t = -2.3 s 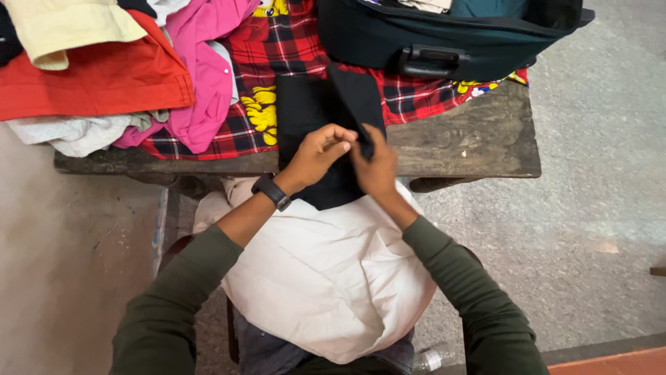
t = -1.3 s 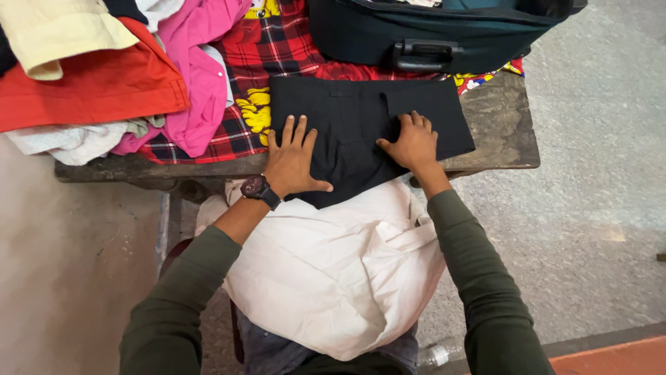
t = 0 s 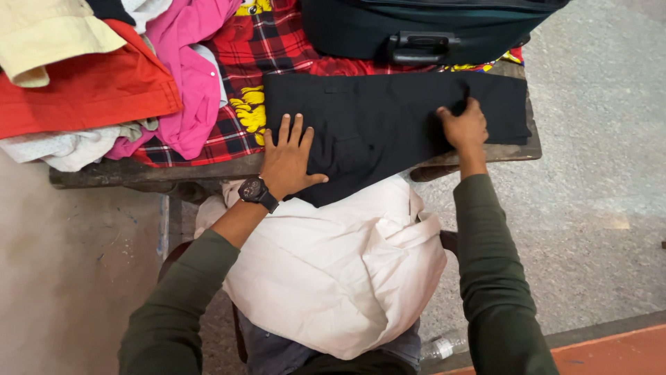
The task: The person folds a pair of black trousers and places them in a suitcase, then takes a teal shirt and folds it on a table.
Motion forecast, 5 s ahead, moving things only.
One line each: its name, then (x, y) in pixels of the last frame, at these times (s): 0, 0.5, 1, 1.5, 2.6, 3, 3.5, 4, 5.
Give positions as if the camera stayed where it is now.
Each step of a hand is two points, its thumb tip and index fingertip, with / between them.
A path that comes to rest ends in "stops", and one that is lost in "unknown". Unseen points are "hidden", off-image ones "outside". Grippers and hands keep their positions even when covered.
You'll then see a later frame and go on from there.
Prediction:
black trousers: (375, 125) (373, 126) (366, 125) (365, 116) (336, 132) (336, 132) (330, 130) (329, 126) (325, 124)
left hand: (325, 181)/(309, 128) (320, 180)/(308, 130) (319, 169)/(311, 133) (294, 137)/(269, 108) (233, 108)/(233, 86) (192, 118)/(177, 94) (252, 108)/(246, 81) (258, 118)/(231, 89) (218, 96)/(191, 57)
right hand: (440, 111)/(471, 100) (474, 119)/(509, 102) (376, 138)/(385, 104) (349, 136)/(369, 122) (358, 129)/(361, 113) (405, 125)/(424, 93) (409, 117)/(439, 91) (429, 103)/(455, 86) (405, 107)/(428, 86)

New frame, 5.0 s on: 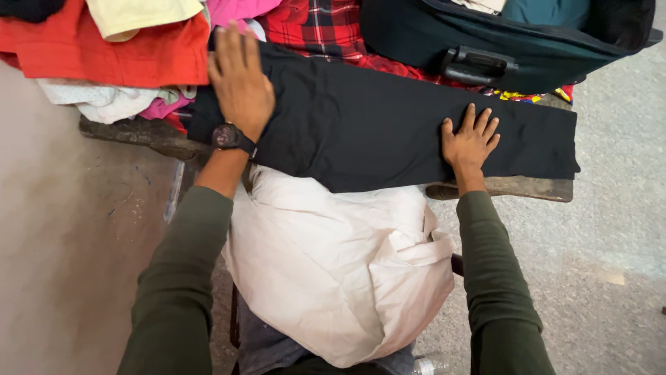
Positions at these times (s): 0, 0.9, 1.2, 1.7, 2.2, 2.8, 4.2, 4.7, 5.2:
black trousers: (364, 125) (366, 127) (371, 126) (375, 129) (369, 130) (373, 135) (355, 140) (355, 146) (354, 153)
left hand: (264, 76)/(248, 32) (297, 93)/(291, 65) (310, 91)/(301, 85) (331, 139)/(308, 134) (334, 148)/(312, 137) (332, 141)/(313, 134) (321, 108)/(302, 97) (299, 122)/(291, 138) (323, 135)/(294, 88)
right hand: (446, 122)/(474, 105) (422, 124)/(436, 105) (424, 124)/(438, 104) (428, 131)/(457, 88) (461, 155)/(470, 145) (351, 273)/(343, 264) (493, 118)/(532, 114) (486, 124)/(524, 108) (479, 128)/(512, 116)

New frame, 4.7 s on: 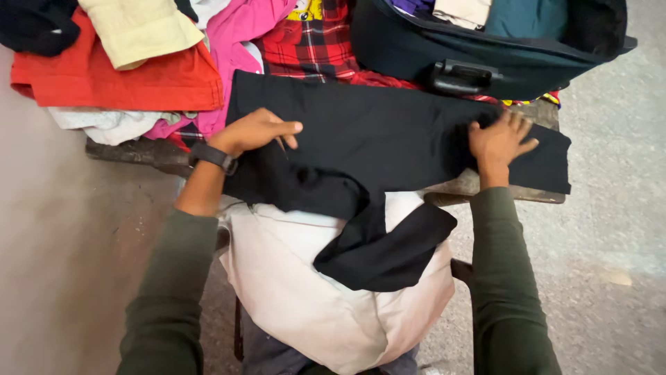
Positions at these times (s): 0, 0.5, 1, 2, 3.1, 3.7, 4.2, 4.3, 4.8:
left hand: (295, 129)/(288, 144) (318, 141)/(290, 99) (324, 118)/(297, 76) (273, 115)/(252, 99) (307, 127)/(296, 112) (320, 148)/(324, 126) (328, 131)/(326, 136) (332, 140)/(337, 139) (333, 157)/(345, 128)
right hand: (472, 128)/(507, 112) (466, 132)/(497, 121) (474, 119)/(501, 108) (370, 167)/(379, 146) (345, 181)/(350, 152) (345, 183)/(353, 154) (341, 177)/(349, 148) (333, 183)/(345, 150) (335, 187)/(342, 150)

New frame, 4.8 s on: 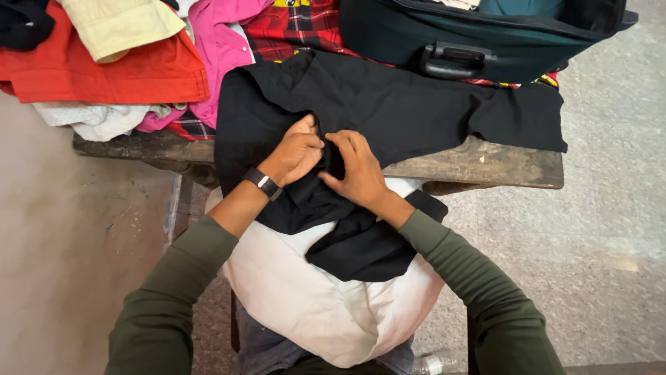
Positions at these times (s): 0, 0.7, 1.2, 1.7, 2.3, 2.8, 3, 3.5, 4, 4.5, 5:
black trousers: (333, 141) (338, 140) (336, 137) (337, 126) (337, 134) stops
left hand: (322, 145)/(333, 115) (334, 137)/(329, 144) (328, 140)/(327, 145) (318, 134)/(305, 118) (321, 145)/(309, 119) (325, 143)/(326, 137) (326, 144)/(327, 138) (323, 142)/(324, 135) (325, 143)/(326, 137) (314, 139)/(297, 117) (322, 149)/(318, 133)
right hand: (324, 176)/(329, 136) (340, 151)/(343, 144) (341, 153)/(344, 147) (335, 177)/(334, 160) (338, 176)/(333, 154) (338, 160)/(342, 143) (341, 155)/(345, 143) (340, 158)/(343, 152) (340, 157)/(344, 150) (355, 144)/(360, 143) (343, 153)/(345, 138)

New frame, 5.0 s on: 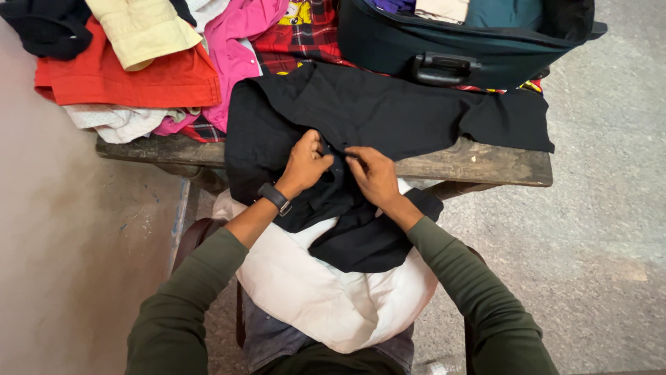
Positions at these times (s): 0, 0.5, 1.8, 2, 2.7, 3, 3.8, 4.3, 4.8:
left hand: (329, 157)/(326, 143) (323, 164)/(328, 130) (328, 148)/(319, 134) (328, 147)/(320, 132) (333, 155)/(335, 148) (340, 162)/(345, 152) (343, 152)/(335, 156) (341, 149)/(333, 151) (339, 144)/(331, 145)
right hand: (348, 159)/(350, 146) (371, 141)/(366, 144) (363, 148)/(364, 141) (367, 144)/(362, 143) (348, 161)/(347, 151) (351, 157)/(350, 159) (346, 161)/(344, 162) (350, 156)/(350, 162) (353, 153)/(354, 158)

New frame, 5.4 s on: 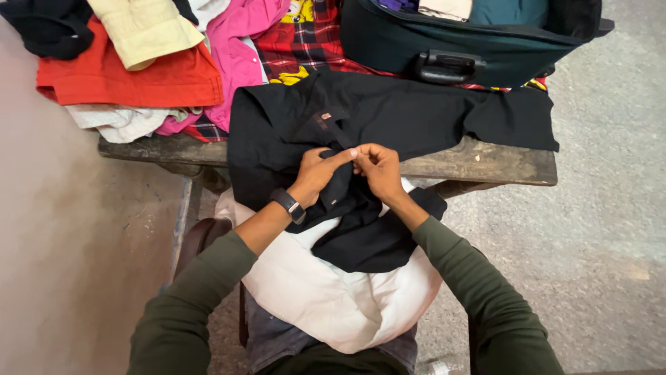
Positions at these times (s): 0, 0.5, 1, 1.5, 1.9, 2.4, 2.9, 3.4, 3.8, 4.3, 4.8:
black trousers: (349, 142) (350, 143) (351, 145) (355, 144) (353, 143) (352, 144) (356, 156) (355, 158) (357, 156) (357, 160) (349, 155)
left hand: (352, 152)/(348, 159) (344, 148)/(334, 149) (344, 150)/(332, 155) (350, 157)/(351, 142) (347, 156)/(344, 155) (345, 155)/(339, 149) (307, 143)/(296, 121) (312, 165)/(315, 143) (302, 118)/(293, 116) (338, 164)/(323, 138) (309, 148)/(296, 127)
right hand: (355, 151)/(352, 156) (351, 156)/(350, 160) (361, 150)/(359, 154) (361, 150)/(359, 155) (359, 152)/(361, 157) (356, 153)/(364, 138) (408, 131)/(405, 131) (373, 153)/(379, 131) (396, 123)/(404, 120) (376, 146)/(386, 148) (349, 177)/(369, 166)

